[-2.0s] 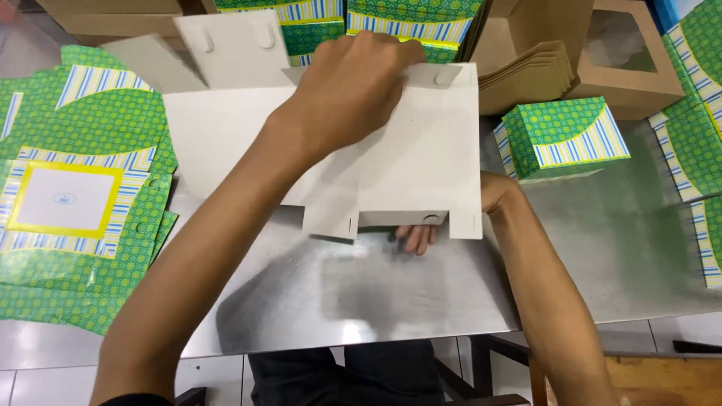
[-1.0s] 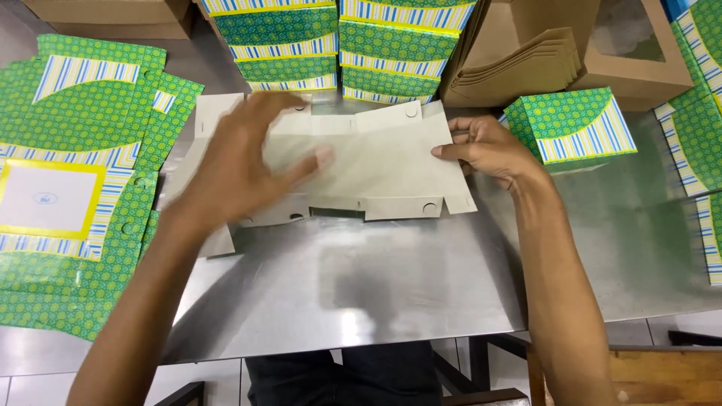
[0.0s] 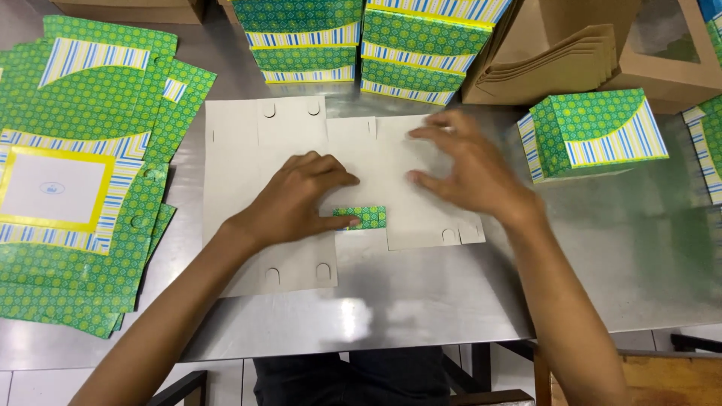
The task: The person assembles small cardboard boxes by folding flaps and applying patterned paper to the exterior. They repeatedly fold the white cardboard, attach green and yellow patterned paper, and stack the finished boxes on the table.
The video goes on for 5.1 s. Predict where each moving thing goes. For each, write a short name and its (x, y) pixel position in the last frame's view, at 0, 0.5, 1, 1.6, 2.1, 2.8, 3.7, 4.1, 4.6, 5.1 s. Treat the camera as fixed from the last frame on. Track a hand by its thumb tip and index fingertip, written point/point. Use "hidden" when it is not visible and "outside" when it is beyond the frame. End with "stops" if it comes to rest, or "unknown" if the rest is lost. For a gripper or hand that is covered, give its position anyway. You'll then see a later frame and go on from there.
left hand: (351, 222)/(354, 185) (355, 222)/(357, 168) (349, 206)/(361, 169) (348, 207)/(360, 171) (349, 208)/(361, 171) (349, 209)/(360, 172) (348, 199)/(338, 123) (343, 199)/(341, 128) (350, 193)/(354, 168) (350, 194)/(353, 171)
right hand: (417, 181)/(409, 138) (363, 232)/(369, 139) (340, 226)/(371, 139) (378, 222)/(379, 144) (355, 225)/(374, 142) (359, 225)/(369, 144) (344, 221)/(372, 143) (360, 192)/(387, 141) (380, 165)/(370, 151) (354, 171)/(339, 151)

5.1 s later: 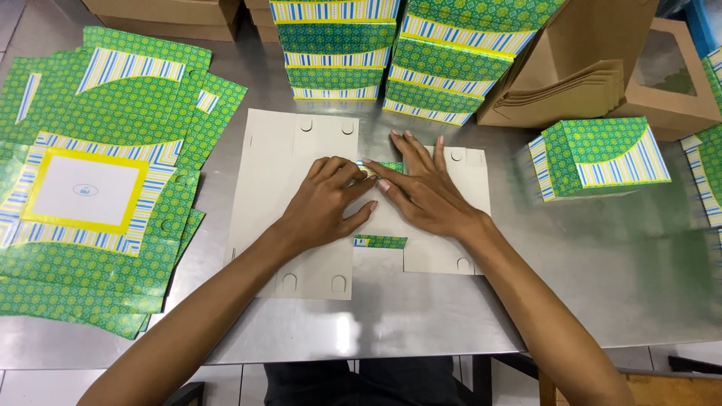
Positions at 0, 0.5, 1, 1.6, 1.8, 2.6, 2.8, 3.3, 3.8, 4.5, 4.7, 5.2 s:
green patterned cardboard box blank with white inside: (359, 205) (360, 205) (361, 204) (360, 205) (360, 205) (359, 204) (360, 205) (358, 204) (360, 203) (360, 165) (380, 207) (396, 239)
left hand: (373, 204)/(376, 183) (368, 202)/(372, 182) (370, 203)/(375, 181) (372, 203)/(375, 182) (369, 203)/(374, 182) (370, 203)/(374, 181) (373, 203)/(375, 182) (368, 201)/(375, 180) (372, 203)/(376, 170) (379, 188)/(392, 168) (379, 269)/(394, 242) outside/(431, 376)
right hand: (380, 183)/(364, 164) (401, 183)/(388, 171) (394, 184)/(383, 168) (379, 186)/(363, 166) (390, 183)/(374, 168) (388, 185)/(379, 168) (382, 185)/(374, 167) (387, 182)/(376, 165) (410, 213)/(401, 206) (380, 227)/(372, 213) (400, 199)/(392, 176) (469, 165)/(416, 141)

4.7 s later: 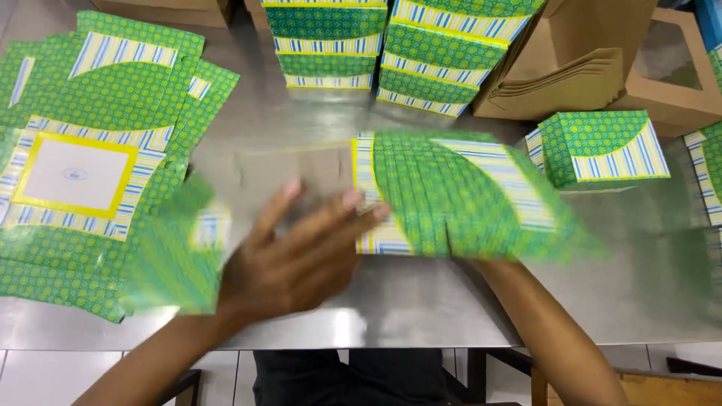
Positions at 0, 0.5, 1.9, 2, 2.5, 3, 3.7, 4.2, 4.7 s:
green patterned cardboard box blank with white inside: (367, 197) (387, 232) (372, 220) (373, 220) (368, 221) (370, 211) stops
left hand: (359, 259)/(375, 232) (401, 403)/(415, 369) (377, 183)/(377, 178) (375, 181)/(375, 179) (381, 198)/(380, 186) (384, 218)/(384, 179) (382, 214)/(378, 181) stops
right hand: (391, 191)/(383, 168) (463, 158)/(410, 133) (406, 173)/(398, 162) (395, 183)/(390, 171) (407, 181)/(401, 176) (413, 177)/(405, 171) (381, 183)/(365, 165) (413, 170)/(410, 171) (386, 189)/(376, 169)

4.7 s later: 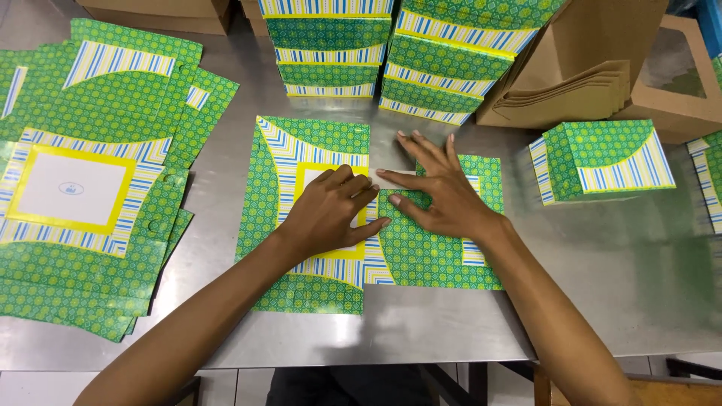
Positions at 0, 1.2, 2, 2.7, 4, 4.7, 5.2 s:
left hand: (385, 221)/(380, 192) (384, 219)/(378, 192) (385, 219)/(379, 193) (384, 219)/(379, 192) (386, 292)/(398, 208) (382, 295)/(400, 218) (392, 279)/(398, 248)
right hand: (388, 199)/(378, 178) (421, 184)/(411, 179) (387, 197)/(371, 178) (403, 194)/(393, 182) (400, 189)/(393, 162) (415, 170)/(406, 166) (414, 178)/(407, 172)

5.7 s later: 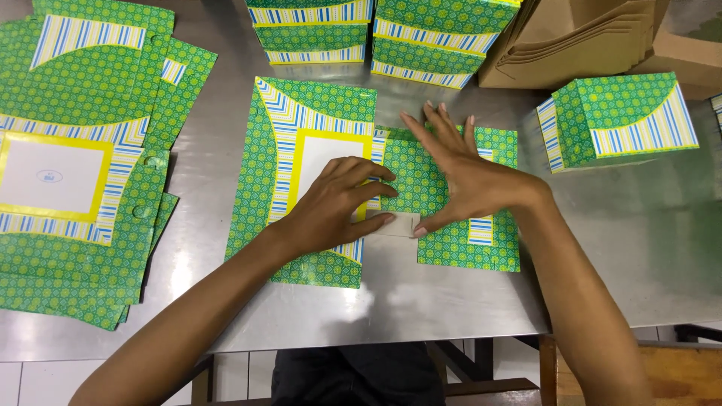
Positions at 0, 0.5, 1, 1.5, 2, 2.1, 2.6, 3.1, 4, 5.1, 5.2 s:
right hand: (413, 238)/(402, 114) (381, 233)/(408, 107) (367, 234)/(398, 109) (405, 236)/(418, 105) (391, 238)/(411, 107) (378, 236)/(406, 110) (375, 236)/(401, 114) (404, 229)/(417, 108) (373, 229)/(402, 107) (378, 226)/(405, 109) (378, 225)/(405, 109)

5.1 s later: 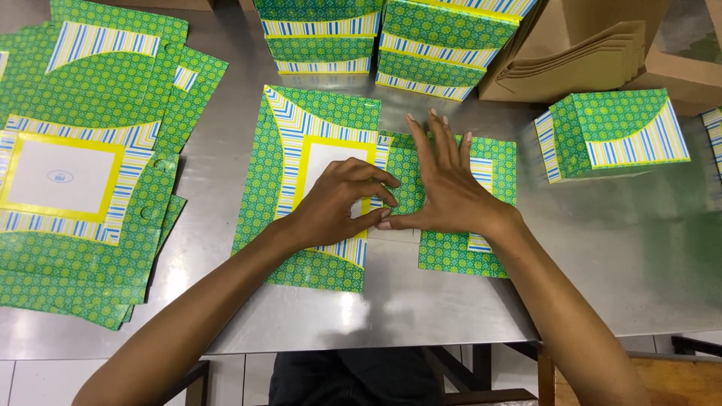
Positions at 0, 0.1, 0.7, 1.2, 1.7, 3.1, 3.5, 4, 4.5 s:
green patterned cardboard box blank with white inside: (376, 195) (375, 195) (375, 196) (377, 197) (384, 194) (385, 155) (377, 163) (372, 173) (380, 180)
left hand: (389, 216)/(397, 207) (389, 216)/(396, 207) (390, 238)/(390, 222) (398, 243)/(398, 243) (417, 224)/(431, 217) (383, 107)/(383, 103) (389, 139)/(403, 106) (357, 200)/(355, 144) (353, 282)/(371, 177)
right hand: (380, 230)/(409, 118) (381, 230)/(408, 118) (418, 179)/(417, 125) (434, 153)/(410, 143) (424, 162)/(406, 160) (493, 94)/(479, 99) (501, 88)/(497, 100) (426, 159)/(413, 135) (401, 177)/(390, 141)

